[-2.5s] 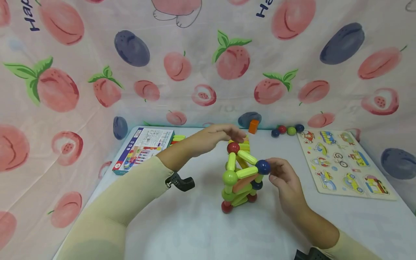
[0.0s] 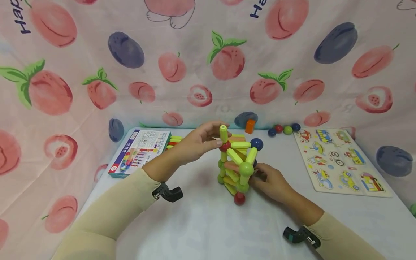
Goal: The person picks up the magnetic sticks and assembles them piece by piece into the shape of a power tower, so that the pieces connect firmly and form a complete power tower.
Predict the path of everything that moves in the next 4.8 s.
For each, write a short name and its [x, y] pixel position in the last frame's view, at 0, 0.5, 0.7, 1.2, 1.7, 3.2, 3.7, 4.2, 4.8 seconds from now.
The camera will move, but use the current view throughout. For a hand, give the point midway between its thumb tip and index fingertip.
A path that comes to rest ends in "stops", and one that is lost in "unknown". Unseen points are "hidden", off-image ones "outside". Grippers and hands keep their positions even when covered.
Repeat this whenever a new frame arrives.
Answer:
magnetic stick-and-ball tower: [238, 172] [234, 170] [235, 171] [235, 170] [235, 171] [235, 170] [237, 166] [233, 147] [240, 160]
short lime-green magnetic stick: [240, 144] [231, 148] [226, 150] stops
short lime-green magnetic stick: [224, 134] [216, 144] [217, 152] stops
short red magnetic stick: [171, 152] [171, 152] [171, 152] [175, 154] [217, 129] [233, 128] stops
short lime-green magnetic stick: [174, 148] [174, 148] [174, 148] [174, 148] hidden [187, 150] [231, 184] [256, 154] [253, 152]
left hand: [224, 136] [219, 184] unknown
right hand: [254, 172] [244, 195] [246, 189] [247, 191] [244, 189] [250, 188] [254, 187] [245, 190] [245, 191]

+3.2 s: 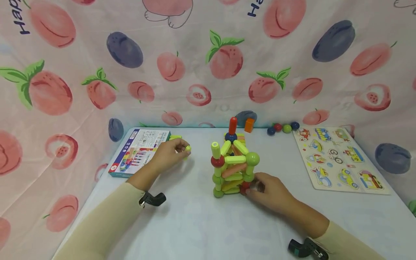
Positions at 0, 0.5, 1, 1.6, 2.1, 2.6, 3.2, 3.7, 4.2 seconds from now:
magnetic stick-and-ball tower: [234, 168] [235, 164] [231, 145] [238, 159] [233, 169] stops
short lime-green magnetic stick: [187, 149] [229, 182] [254, 152] stops
left hand: [189, 151] [232, 176] [256, 151] [246, 150] [213, 141] [215, 148] [218, 156] [217, 130] [230, 132]
right hand: [249, 186] [252, 185] [244, 188] [244, 189] [244, 190] [244, 190] [263, 150] [273, 132] [264, 130]

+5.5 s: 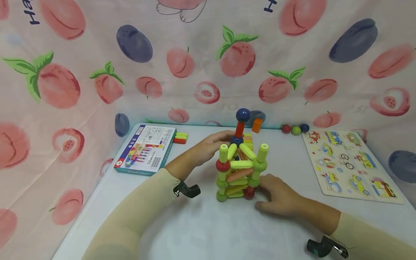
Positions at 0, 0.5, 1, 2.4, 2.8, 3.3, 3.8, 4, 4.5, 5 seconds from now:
short lime-green magnetic stick: [232, 151] [237, 158] [242, 164] [242, 164] [242, 164] [249, 164] stops
short lime-green magnetic stick: [224, 153] [252, 159] [263, 162] [263, 162] [263, 162] [268, 145] stops
short red magnetic stick: [240, 129] [225, 135] [226, 144] [226, 144] [226, 144] [233, 162] stops
short lime-green magnetic stick: [263, 152] [261, 133] [259, 132] [259, 132] [259, 132] [233, 131] stops
dark blue magnetic ball: [243, 115] [225, 121] [226, 130] [226, 130] [226, 129] [233, 148] stops
red magnetic ball: [286, 129] [286, 129] [287, 129] [264, 118] [264, 117] [233, 116] stops
lime-green magnetic ball: [296, 130] [296, 130] [296, 130] [296, 130] [296, 130] [296, 130] [295, 131] [294, 131] [281, 125] [274, 135]
left hand: [235, 139] [227, 148] [224, 142] [250, 137] [250, 153] [234, 153] stops
right hand: [251, 186] [248, 174] [283, 130] [265, 160] [248, 199] [253, 185] unknown

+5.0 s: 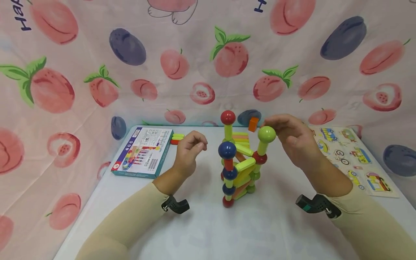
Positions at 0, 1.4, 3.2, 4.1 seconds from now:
right hand: [273, 132] [264, 143] unknown

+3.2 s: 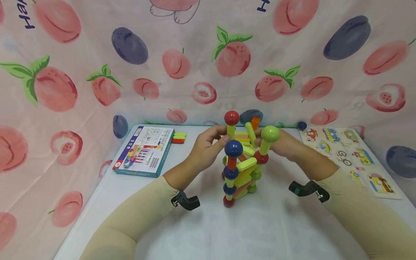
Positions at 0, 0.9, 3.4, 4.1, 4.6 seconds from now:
short lime-green magnetic stick: [265, 147] [265, 147] [233, 132] stops
short red magnetic stick: [232, 162] [232, 162] [232, 162] [232, 162] [264, 153]
short lime-green magnetic stick: [231, 132] [230, 132] [226, 163] stops
dark blue magnetic ball: [233, 149] [233, 149] [233, 149] [233, 149] [269, 140]
red magnetic ball: [231, 118] [231, 118] [231, 118] [231, 118] [227, 148]
lime-green magnetic ball: [270, 134] [270, 134] [270, 134] [270, 134] [236, 119]

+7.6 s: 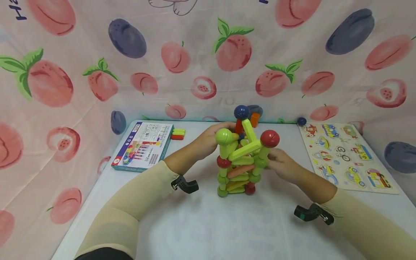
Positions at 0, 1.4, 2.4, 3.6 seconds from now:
red magnetic ball: [270, 139] [270, 139] [269, 119] [267, 117]
short red magnetic stick: [177, 137] [179, 138] [252, 114] [247, 116]
left hand: [240, 133] [178, 136] [249, 114] [227, 114]
right hand: [257, 159] [249, 170] [273, 119] unknown

